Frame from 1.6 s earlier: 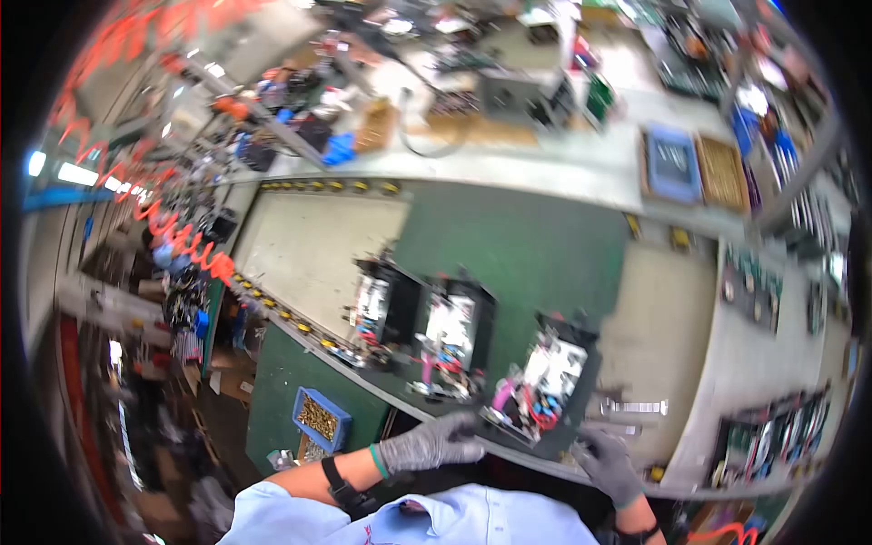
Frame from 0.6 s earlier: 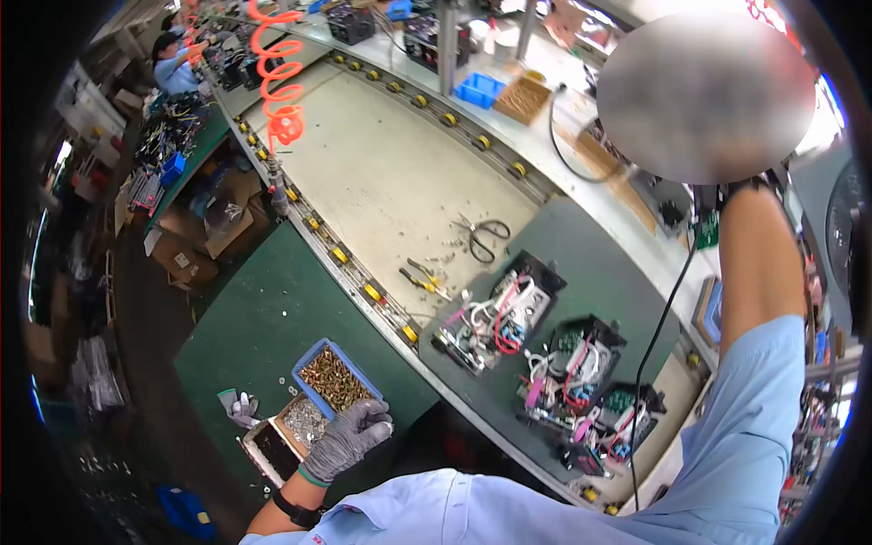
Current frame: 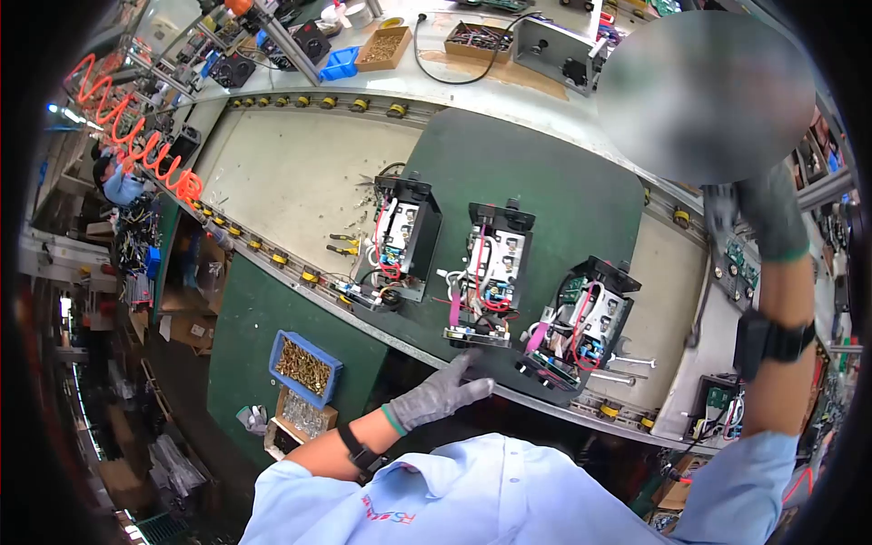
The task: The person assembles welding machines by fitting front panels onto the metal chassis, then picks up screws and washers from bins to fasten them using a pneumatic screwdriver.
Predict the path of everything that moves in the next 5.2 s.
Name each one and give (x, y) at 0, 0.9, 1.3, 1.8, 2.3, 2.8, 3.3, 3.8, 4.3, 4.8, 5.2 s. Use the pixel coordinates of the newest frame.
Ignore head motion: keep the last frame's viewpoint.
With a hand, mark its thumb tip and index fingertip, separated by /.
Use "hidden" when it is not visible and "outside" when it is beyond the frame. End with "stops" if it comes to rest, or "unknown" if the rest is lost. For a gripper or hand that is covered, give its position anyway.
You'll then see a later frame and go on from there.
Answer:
pneumatic screwdriver: (718, 218) (655, 323) (629, 320) (625, 316) (622, 316) (621, 314) (626, 304) (650, 276) (710, 281) (565, 280) (483, 238)
welding machine with front panel: (583, 324) (585, 322) (583, 322) (582, 325) (576, 327) (574, 330) (578, 330) (588, 299) (605, 268) (620, 272) (620, 272)
left hand: (490, 387)/(483, 359) (555, 355)/(548, 362) (540, 354)/(546, 364) (543, 366)/(548, 357) (536, 367)/(541, 356) (540, 368)/(548, 363) (547, 374)/(547, 368) (569, 345)/(572, 345) (581, 341)/(563, 319) (445, 334)/(455, 328) (451, 327)/(481, 320)
right hand: (703, 117)/(684, 117) (678, 297)/(668, 300) (648, 294)/(641, 300) (641, 288)/(638, 292) (637, 286)/(635, 293) (631, 289)/(634, 295) (631, 285)/(634, 282) (660, 244)/(659, 253) (725, 225)/(715, 228) (556, 246)/(549, 252) (471, 218)/(464, 229)

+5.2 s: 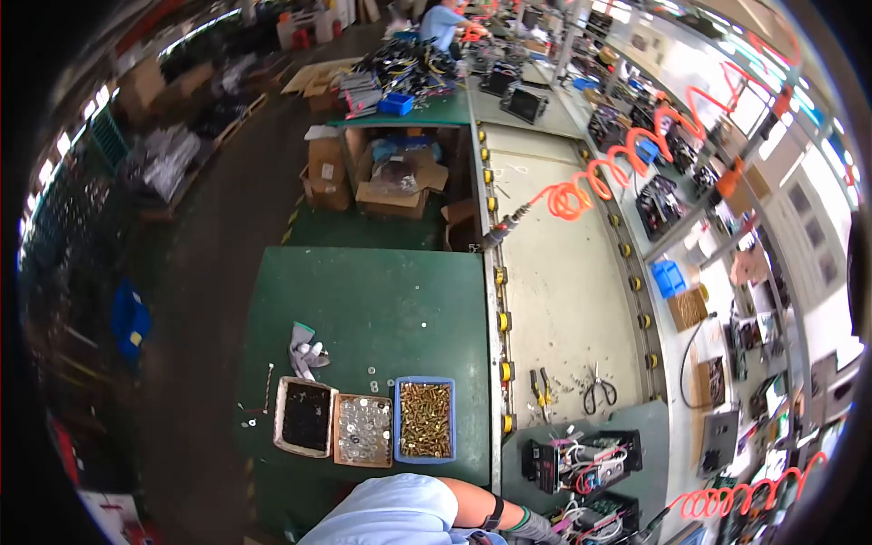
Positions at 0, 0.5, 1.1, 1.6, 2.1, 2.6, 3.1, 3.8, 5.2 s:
pneumatic screwdriver: (640, 535) outside outside (637, 542) (642, 533) (620, 526) (623, 533) (624, 531) (633, 525)
left hand: (566, 542)/(558, 540) (564, 537)/(563, 538) outside/(575, 544) (563, 539)/(553, 543) (569, 526)/(555, 544) (560, 514)/(548, 540) (567, 516)/(548, 541) (573, 516)/(552, 540) (554, 514)/(550, 533)
right hand: (648, 524)/(639, 522) (650, 508)/(639, 510) (657, 539)/(656, 532) (656, 527)/(651, 531) (660, 519)/(655, 524) (633, 511)/(628, 517) (639, 518)/(635, 523) (641, 517)/(637, 521) (644, 511)/(647, 513)

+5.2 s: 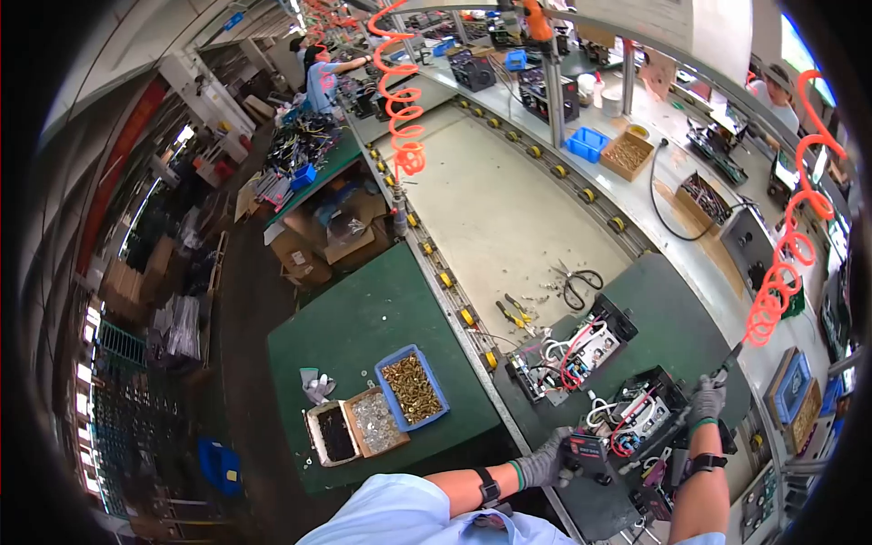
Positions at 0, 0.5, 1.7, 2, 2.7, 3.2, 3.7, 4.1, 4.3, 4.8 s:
pneumatic screwdriver: (699, 398) (736, 340) (645, 347) (647, 341) (635, 358) (633, 361) (653, 334) (709, 216) (739, 150) (765, 149)
welding machine with front panel: (631, 422) (657, 415) stops
left hand: (572, 426)/(586, 448) (552, 423)/(553, 445) (521, 355)/(529, 377) (516, 347)/(531, 387) (518, 349)/(539, 385) (520, 352)/(538, 384) (516, 353)/(533, 385) (531, 364)/(528, 367) (531, 364)/(538, 365) (505, 380)/(506, 361)
right hand: (702, 377)/(708, 377) (744, 305)/(741, 312) (654, 322)/(654, 332) (650, 319)/(656, 332) (641, 340)/(648, 356) (635, 342)/(644, 358) (661, 309)/(668, 318) (705, 195)/(720, 193) (744, 113)/(750, 113) (765, 126)/(785, 129)

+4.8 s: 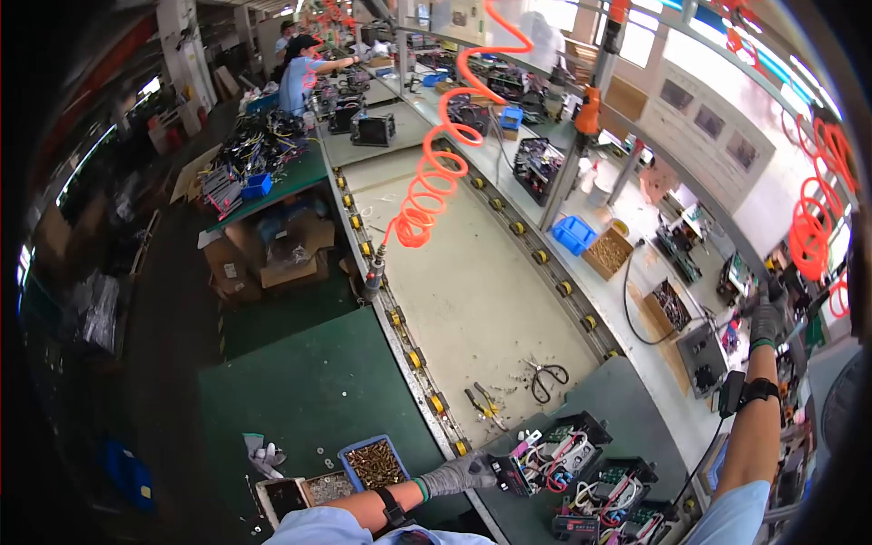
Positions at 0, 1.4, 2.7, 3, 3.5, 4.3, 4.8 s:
welding machine with front panel: (552, 455) (553, 468) (544, 500) (549, 502) (552, 506) (550, 506) (534, 503)
left hand: (495, 483)/(484, 457) (503, 489)/(520, 471) (522, 509)/(531, 480) (529, 505)/(538, 484) (534, 508)/(538, 490) (525, 505)/(531, 487) (516, 535)/(519, 521)
right hand: (761, 284)/(774, 286) (535, 506)/(543, 495) (562, 511)/(563, 499) (567, 512)/(567, 499) (576, 516)/(572, 506) (570, 516)/(569, 503) (586, 510)/(585, 497)

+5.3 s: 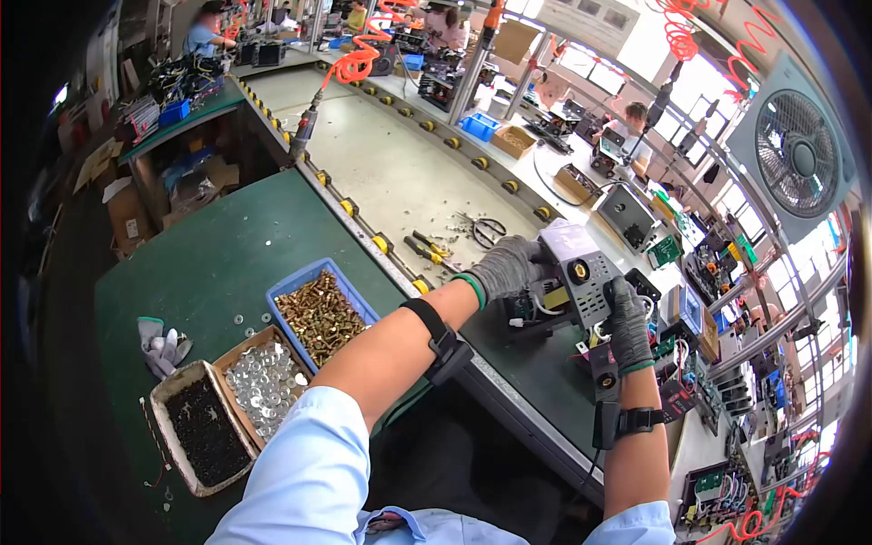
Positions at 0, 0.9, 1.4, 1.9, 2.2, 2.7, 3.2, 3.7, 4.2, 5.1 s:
welding machine with front panel: (636, 311) (636, 311) (636, 311) (636, 311) (636, 311) (636, 311) (636, 311) (636, 311) (636, 311) (632, 341)
left hand: (550, 275)/(546, 262) (534, 218)/(523, 216) (563, 301)/(541, 286) (558, 292)/(548, 287) (557, 292)/(546, 287) (557, 287)/(547, 288) (551, 280)/(540, 286) (557, 285)/(551, 279) (534, 275)/(528, 273) (610, 373)/(598, 356)
right hand: (618, 278)/(605, 284) (618, 284)/(603, 291) (604, 273)/(587, 284) (606, 279)/(588, 276) (610, 275)/(590, 274) (610, 274)/(593, 271) (602, 274)/(588, 276) (554, 257)/(548, 244) (595, 362)/(610, 338) (634, 361)/(621, 363)

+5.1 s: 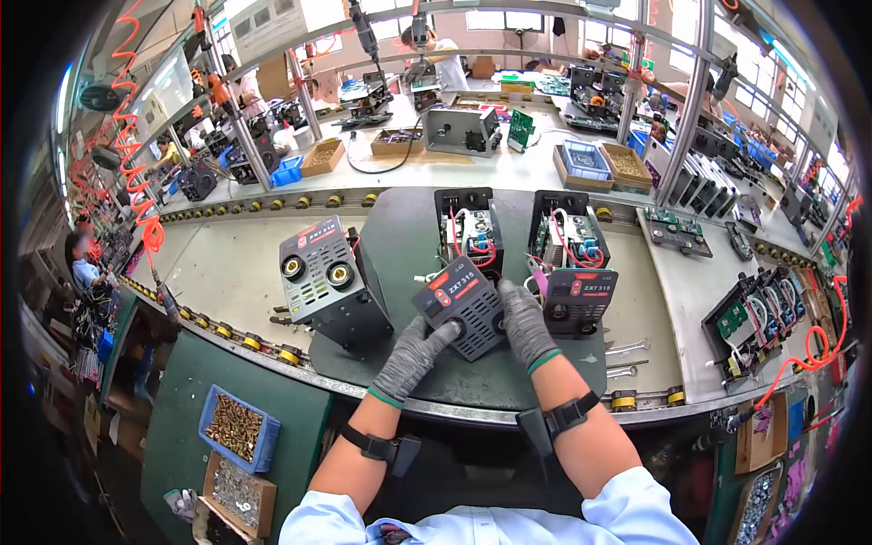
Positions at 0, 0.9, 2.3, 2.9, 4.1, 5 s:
welding machine with front panel: (467, 272) (457, 319) (430, 301) (446, 294) (448, 292) (462, 283)
left hand: (456, 327)/(449, 310) (437, 373)/(398, 324) (407, 346)/(401, 333) (425, 315)/(420, 315) (427, 309)/(423, 291) (427, 249)/(425, 249)
right hand: (504, 282)/(500, 290) (500, 339)/(495, 343) (499, 250)/(495, 250) (492, 250)/(489, 252) (501, 249)/(498, 258) (492, 264)/(496, 267)

